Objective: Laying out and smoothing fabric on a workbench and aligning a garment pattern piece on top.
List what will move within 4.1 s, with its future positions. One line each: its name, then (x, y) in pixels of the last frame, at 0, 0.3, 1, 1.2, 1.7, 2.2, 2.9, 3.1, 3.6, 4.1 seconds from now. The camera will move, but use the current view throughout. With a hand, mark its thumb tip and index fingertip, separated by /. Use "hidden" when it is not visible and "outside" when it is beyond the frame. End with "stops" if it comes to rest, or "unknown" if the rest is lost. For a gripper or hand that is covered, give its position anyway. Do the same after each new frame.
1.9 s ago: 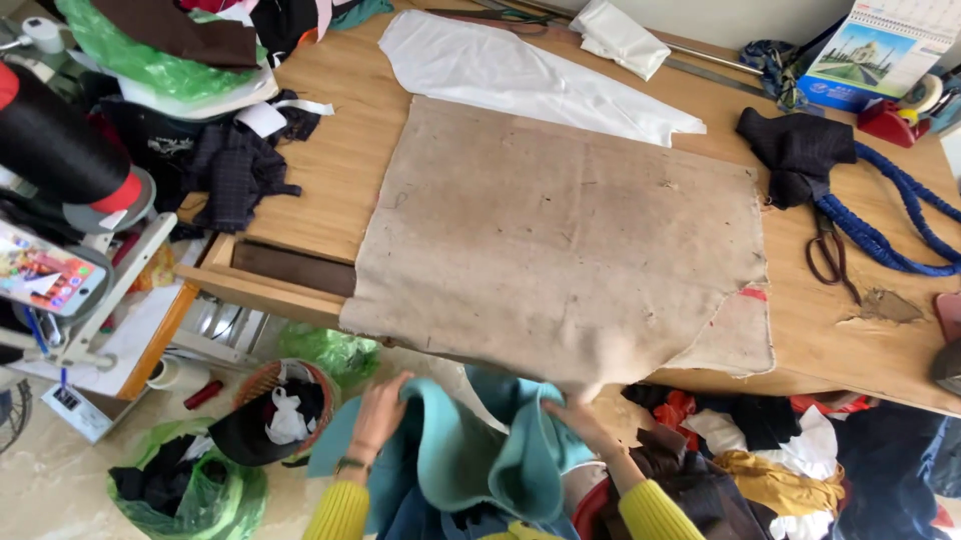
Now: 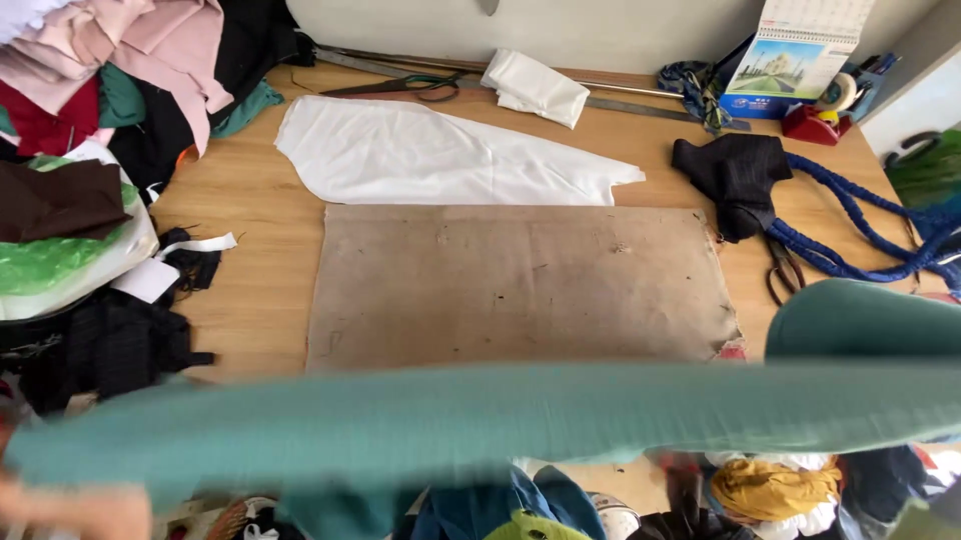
teal blanket: (488, 420) (493, 381) (507, 275) (509, 278) (487, 303) (480, 300) (480, 300) (480, 300) (493, 313) (497, 305)
large white fabric piece: (443, 154) (443, 154) (443, 154) (443, 154) (443, 154) (430, 115) (540, 70) stops

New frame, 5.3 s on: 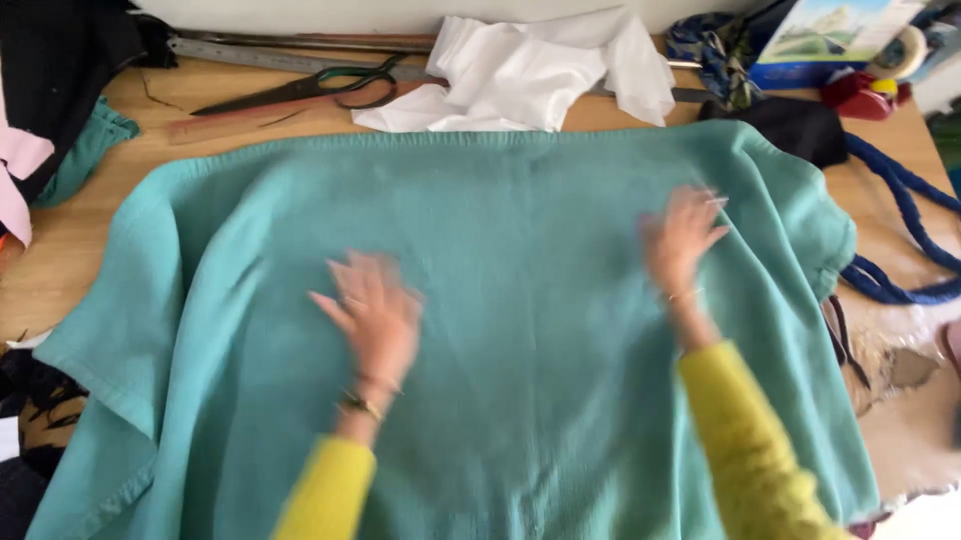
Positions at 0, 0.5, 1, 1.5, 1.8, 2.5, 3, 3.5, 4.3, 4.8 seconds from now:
left hand: (399, 286)/(366, 257) (304, 417)/(260, 386) (283, 447)/(231, 417) (341, 440)/(287, 419) (454, 368)/(427, 333) (387, 278)/(361, 246) (304, 267)/(274, 233) (300, 271)/(270, 239) (305, 263)/(275, 233) (478, 326)/(500, 326)
right hand: (651, 232)/(683, 202) (717, 376)/(736, 345) (817, 426)/(839, 448) (708, 402)/(737, 377) (514, 356)/(519, 319) (557, 259)/(565, 223) (785, 182)/(797, 170) (772, 155)/(800, 152) unknown

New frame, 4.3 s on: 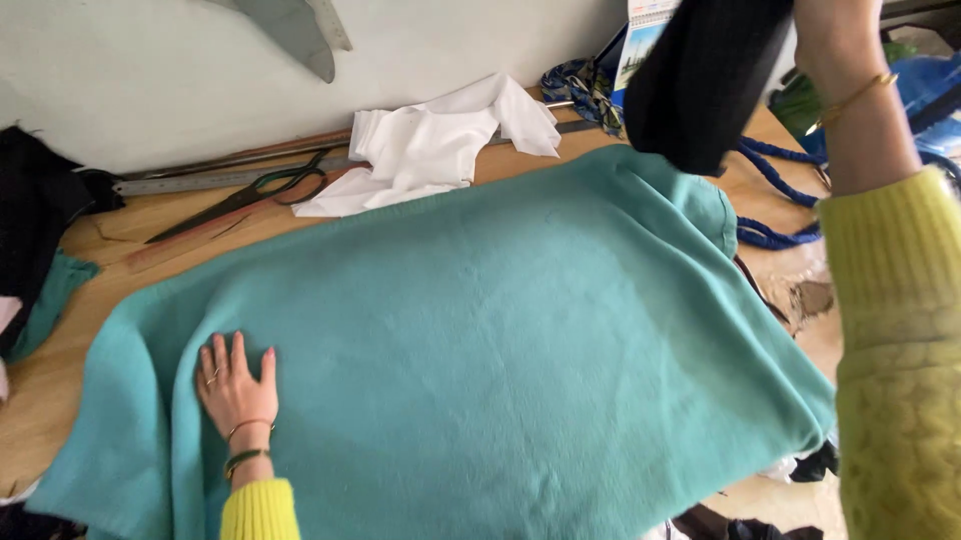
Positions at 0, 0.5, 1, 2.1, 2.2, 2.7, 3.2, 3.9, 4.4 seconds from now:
teal blanket: (443, 375) (443, 375) (443, 375) (418, 375) (415, 371) (456, 410) stops
dark checked fabric piece: hidden hidden (663, 193) (476, 438) (472, 433) (469, 432) (457, 378) (466, 332) (460, 328)
left hand: (271, 353)/(237, 332) (440, 364)/(463, 360) (495, 375)/(554, 394) (379, 465)/(367, 462) (364, 467)/(358, 464) (355, 470)/(336, 473) (285, 465)/(280, 457) (305, 451)/(283, 435) (315, 428)/(312, 452)

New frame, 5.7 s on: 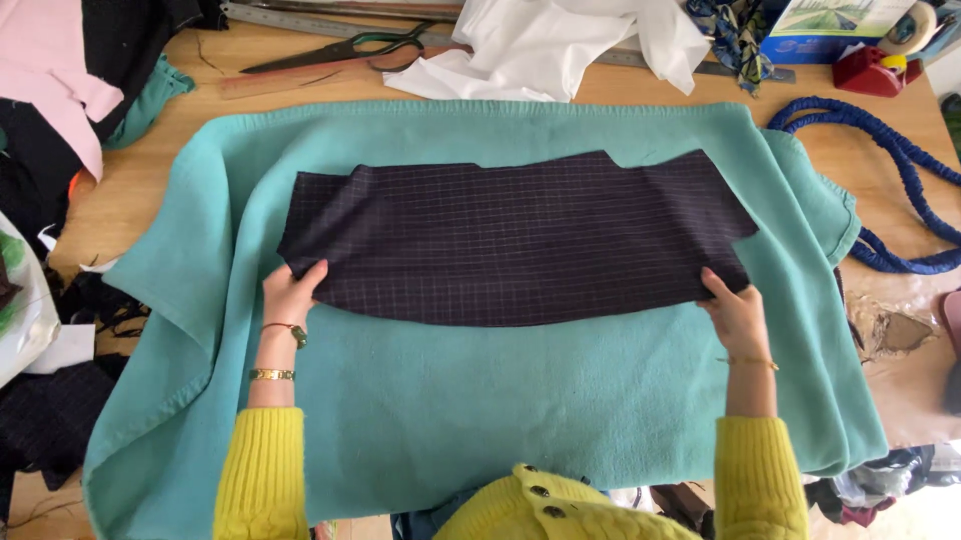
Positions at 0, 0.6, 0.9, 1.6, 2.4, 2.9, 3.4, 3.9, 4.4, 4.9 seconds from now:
teal blanket: (488, 330) (488, 330) (488, 330) (488, 330) (488, 330) (488, 330) (488, 330) (488, 330) (496, 305) (490, 299)
dark checked fabric piece: (514, 240) (517, 272) (527, 273) (499, 274) (506, 269) (507, 267) (514, 262) stops
left hand: (333, 260)/(322, 264) (288, 262)/(282, 244) (290, 248)/(278, 234) (314, 229)/(288, 235) (302, 219)/(280, 233) (296, 228)/(277, 211) (371, 239)/(359, 220) (306, 224)/(284, 202) (191, 242)/(163, 250) (211, 231)/(190, 239)
right hand: (701, 269)/(708, 275) (706, 311)/(703, 310) (718, 305)/(718, 301) (721, 214)/(731, 201) (713, 194)/(729, 200) (701, 195)/(729, 181) (488, 255)/(492, 228) (443, 258)/(435, 231) stops

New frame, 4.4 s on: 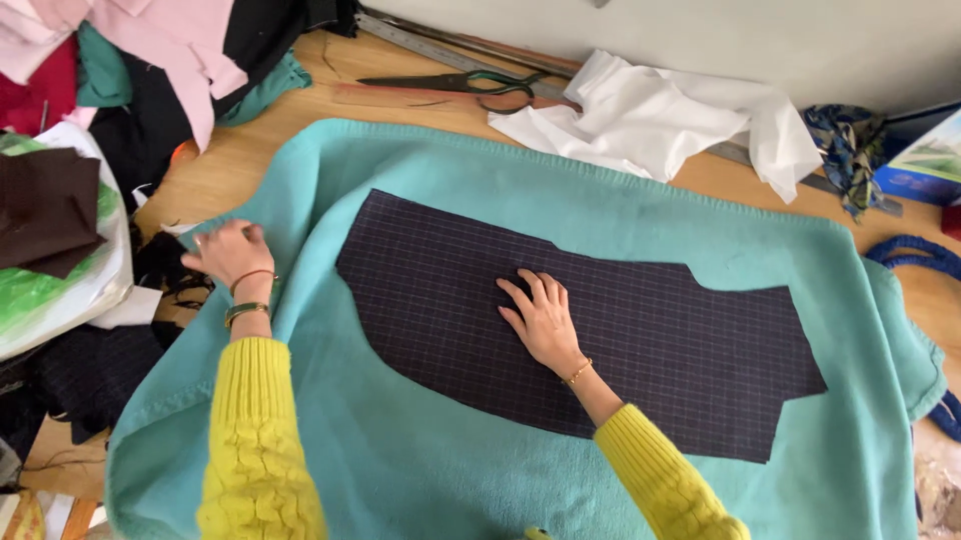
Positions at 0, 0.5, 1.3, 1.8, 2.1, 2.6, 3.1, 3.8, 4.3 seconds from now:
teal blanket: (533, 360) (529, 352) (511, 340) (522, 341) stops
dark checked fabric piece: (578, 333) (578, 333) (578, 333) (578, 333) (578, 333) (550, 329) (560, 330) stops
left hand: (261, 226)/(234, 229) (282, 219)/(261, 222) (317, 198)/(292, 181) (390, 228)/(376, 195) (395, 242)/(379, 210) (371, 267)/(339, 243) (382, 339)/(347, 322) (407, 366)/(396, 379) (413, 367)/(397, 385)
right hand: (501, 309)/(499, 281) (498, 309)/(497, 281) (497, 310)/(495, 281) (484, 303)/(482, 272) (512, 318)/(512, 288) (784, 366)/(814, 352) (802, 405)/(827, 395) (786, 477)/(813, 453) (799, 462)/(799, 446)

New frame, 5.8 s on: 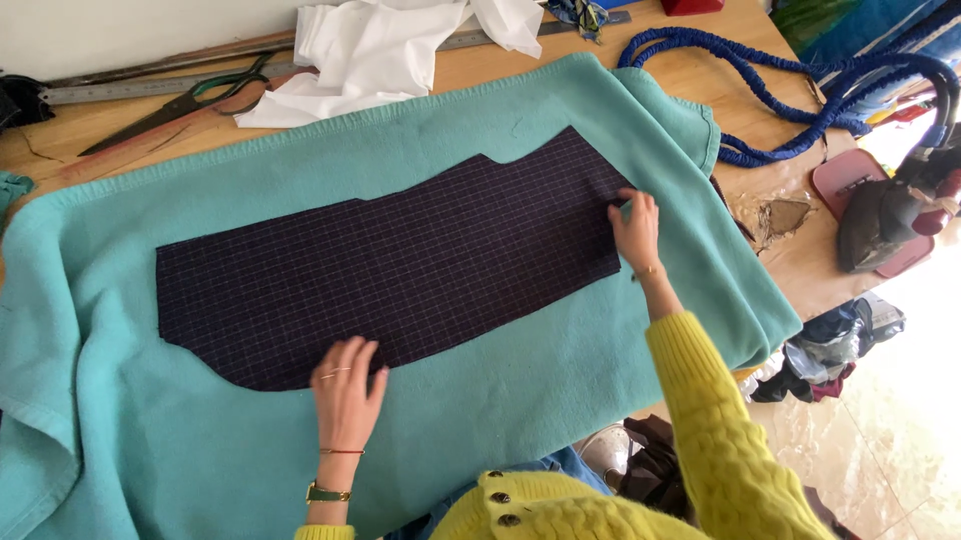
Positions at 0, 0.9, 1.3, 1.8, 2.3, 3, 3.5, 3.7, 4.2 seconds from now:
dark checked fabric piece: (393, 270) (393, 268) (386, 266) (402, 277) (398, 275) (412, 281) stops
left hand: (377, 366)/(366, 346) (350, 378)/(331, 361) (315, 375)/(330, 354) (323, 374)/(327, 363) (297, 369)/(293, 357) (190, 291)/(169, 298) (190, 268)/(165, 273) (196, 259)/(178, 268) (177, 256)/(168, 275)
right hand: (610, 210)/(617, 193) (625, 198)/(631, 188) (603, 236)/(606, 236) (610, 237)/(616, 236) (610, 200)/(628, 188) (593, 165)/(605, 160) (587, 155)/(603, 156) (572, 149)/(589, 144) (580, 142)/(592, 136)

